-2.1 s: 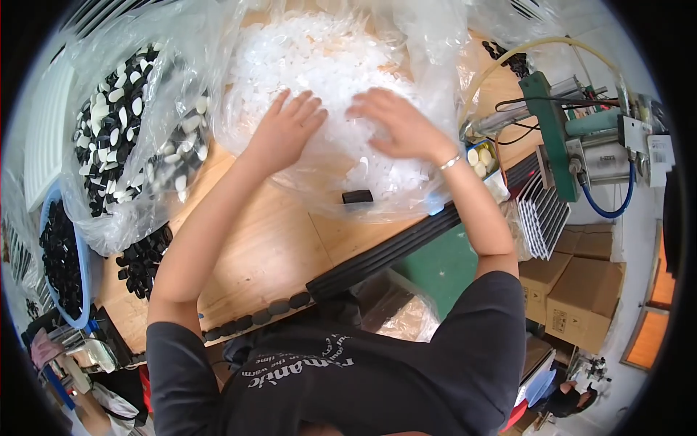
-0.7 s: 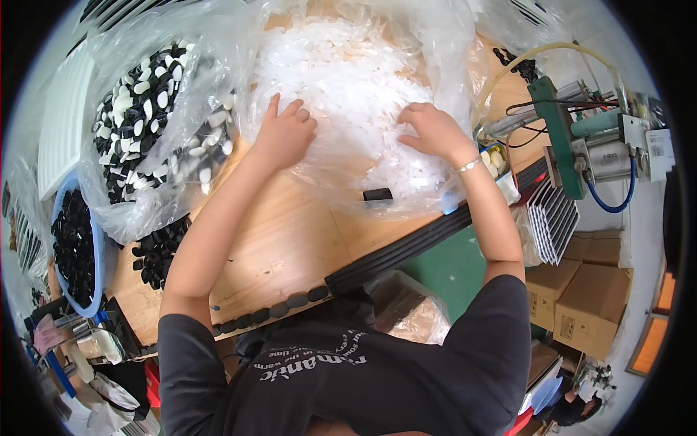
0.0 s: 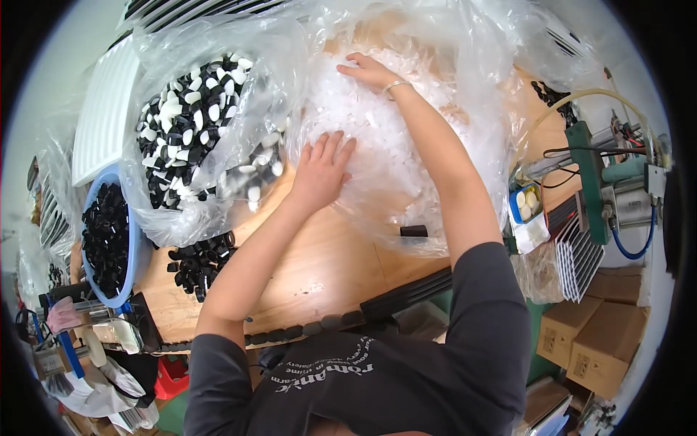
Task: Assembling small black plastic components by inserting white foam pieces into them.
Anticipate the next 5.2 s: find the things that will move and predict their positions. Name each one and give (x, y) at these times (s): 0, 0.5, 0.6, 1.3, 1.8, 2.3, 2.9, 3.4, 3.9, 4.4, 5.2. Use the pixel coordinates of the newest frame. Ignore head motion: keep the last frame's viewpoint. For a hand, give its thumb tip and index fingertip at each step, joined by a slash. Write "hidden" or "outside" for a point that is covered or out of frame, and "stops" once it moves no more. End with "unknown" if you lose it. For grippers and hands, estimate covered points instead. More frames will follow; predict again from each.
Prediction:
left hand: (347, 176)/(353, 144) (341, 177)/(342, 138) (342, 184)/(342, 148) (335, 196)/(338, 167) (376, 247)/(389, 234) (357, 271)/(366, 258) (233, 331)/(211, 314) (239, 320)/(208, 305) (232, 317)/(204, 307) (241, 317)/(218, 298) (231, 384)/(228, 376)
right hand: (340, 67)/(351, 60) (337, 125)/(336, 96) (366, 106)/(365, 80) (463, 195)/(452, 167) (452, 221)/(448, 195) (422, 240)/(423, 223) (363, 306)/(362, 297) (357, 317)/(332, 294) (348, 278)/(337, 277) (355, 276)/(347, 271) (370, 314)/(346, 274)

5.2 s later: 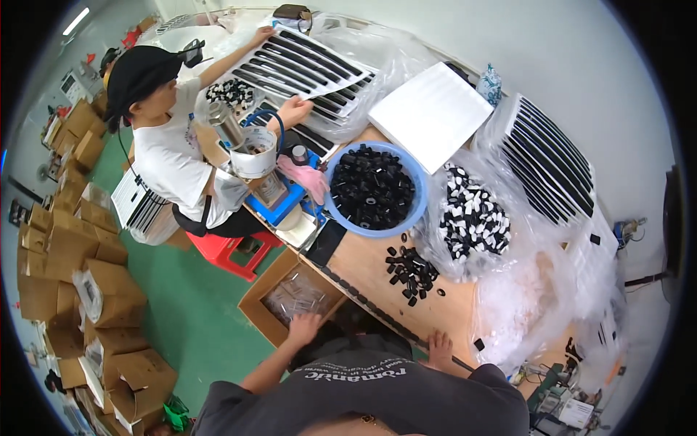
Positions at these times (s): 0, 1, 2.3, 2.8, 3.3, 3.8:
blue rectangular plastic basket: hidden hidden hidden (293, 7) (293, 7) (353, 73)
heap of white foam pieces: hidden hidden hidden hidden (303, 24) (368, 82)
left hand: (322, 323)/(320, 316) (343, 320)/(339, 321) (314, 309)/(312, 307) (291, 335)/(289, 339) (284, 327)/(284, 332) (287, 328)/(287, 333)
right hand: (419, 361)/(431, 335) (422, 346)/(430, 328) (427, 329)/(444, 313) (428, 309)/(437, 305) (362, 95)/(362, 97) (400, 94)/(388, 100)

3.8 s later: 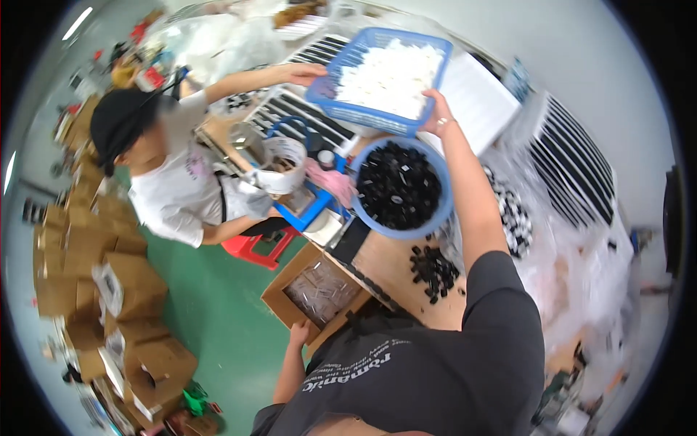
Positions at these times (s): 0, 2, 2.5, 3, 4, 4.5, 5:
blue rectangular plastic basket: (381, 81) (585, 334) (577, 346) (571, 350) (582, 343) (578, 269) (545, 188)
heap of white foam pieces: (389, 76) (559, 311) (552, 317) (545, 321) (532, 305) stops
left hand: (310, 320)/(310, 324) (510, 311)/(519, 310) (521, 295)/(528, 288) (548, 307)/(546, 305) (549, 284)/(544, 282) (529, 289)/(529, 276) (490, 223)/(494, 209)
right hand: (422, 87)/(409, 92) (549, 347)/(569, 358) (541, 362)/(562, 373) (541, 369)/(561, 380) (562, 376)/(567, 382) (555, 327)/(563, 309) (547, 263)/(546, 241)

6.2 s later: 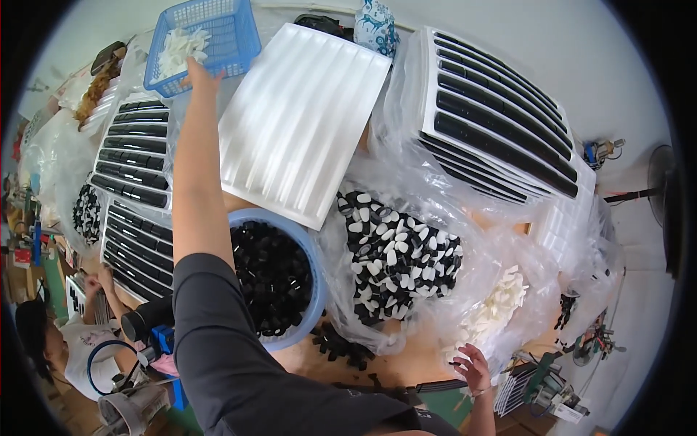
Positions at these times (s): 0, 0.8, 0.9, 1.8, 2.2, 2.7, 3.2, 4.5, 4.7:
blue rectangular plastic basket: (203, 44) (213, 86) stops
left hand: (187, 56)/(180, 84) (332, 399)/(373, 381) (330, 409)/(368, 388) (357, 357)/(358, 349) (341, 367)/(346, 359) (363, 358)/(367, 347) (386, 351)/(394, 346) (394, 351)/(397, 345) (393, 351)/(396, 345)
right hand: (474, 361)/(468, 345) (398, 392)/(397, 383) (397, 392)/(396, 382) (417, 381)/(433, 369) (405, 389)/(428, 371) (417, 385)/(435, 371) (448, 366)/(457, 364) (401, 350)/(402, 349) (400, 349)/(401, 346)

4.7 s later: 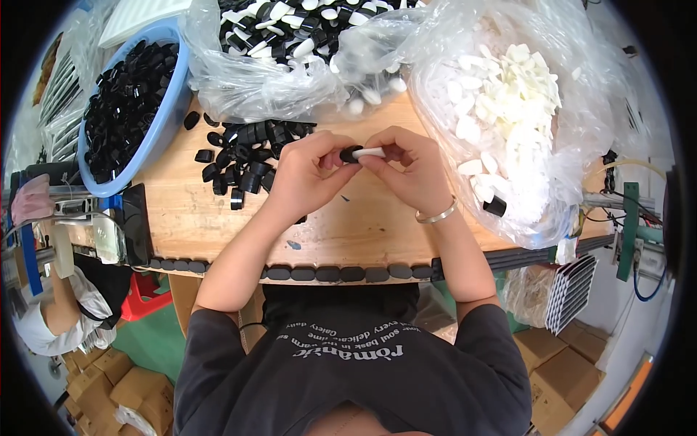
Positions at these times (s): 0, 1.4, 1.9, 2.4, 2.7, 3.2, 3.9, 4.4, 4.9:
black oval plastic ring: (351, 155) (364, 137) (361, 142) (364, 143) (361, 151) (359, 149) (353, 154) (359, 156) (359, 153)
white oval foam piece: (369, 153) (354, 139) (350, 145) (349, 149) (341, 152) (344, 156) stops
left hand: (353, 169)/(352, 149) (340, 145)/(338, 141) (343, 149)/(340, 152) (347, 154)/(349, 151) (344, 154)/(346, 147) (347, 160)/(347, 155) (340, 161)/(345, 158) (343, 155)/(352, 148) (341, 161)/(347, 154)
right hand: (366, 161)/(364, 149) (368, 142)/(386, 114) (360, 157)/(383, 123) (364, 158)/(382, 135) (359, 164)/(369, 149) (362, 163)/(369, 146) (356, 168)/(360, 158) (360, 166)/(365, 155) (358, 170)/(366, 152)

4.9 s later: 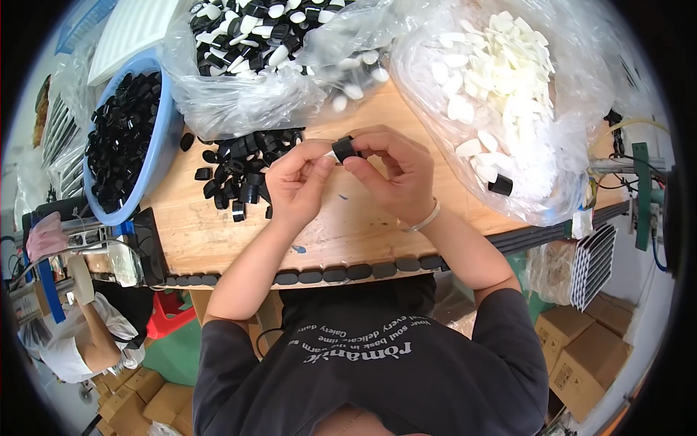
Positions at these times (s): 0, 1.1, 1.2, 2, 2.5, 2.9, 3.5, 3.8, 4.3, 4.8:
black oval plastic ring: (344, 149) (342, 158) (344, 156) (344, 149) (327, 149) (347, 151) (342, 153) (332, 152) (327, 148) (335, 155)
small translucent white piece: hidden hidden hidden hidden hidden (536, 178) (437, 132) (348, 146) (334, 150) (335, 155)
left hand: (328, 160)/(334, 153) (330, 164)/(334, 151) (329, 162)/(335, 149) (338, 160)/(336, 131) (330, 165)/(318, 128) (349, 169)/(340, 135) (345, 166)/(335, 136) (337, 161)/(320, 133) (332, 158)/(314, 131) (337, 163)/(324, 138)
right hand: (346, 167)/(351, 148) (345, 169)/(348, 148) (346, 168)/(347, 147) (344, 162)/(354, 141) (529, 171)/(536, 167) (528, 174)/(534, 178) (457, 131)/(459, 125) (348, 149)/(359, 147) (344, 157)/(350, 150) (340, 163)/(330, 144)

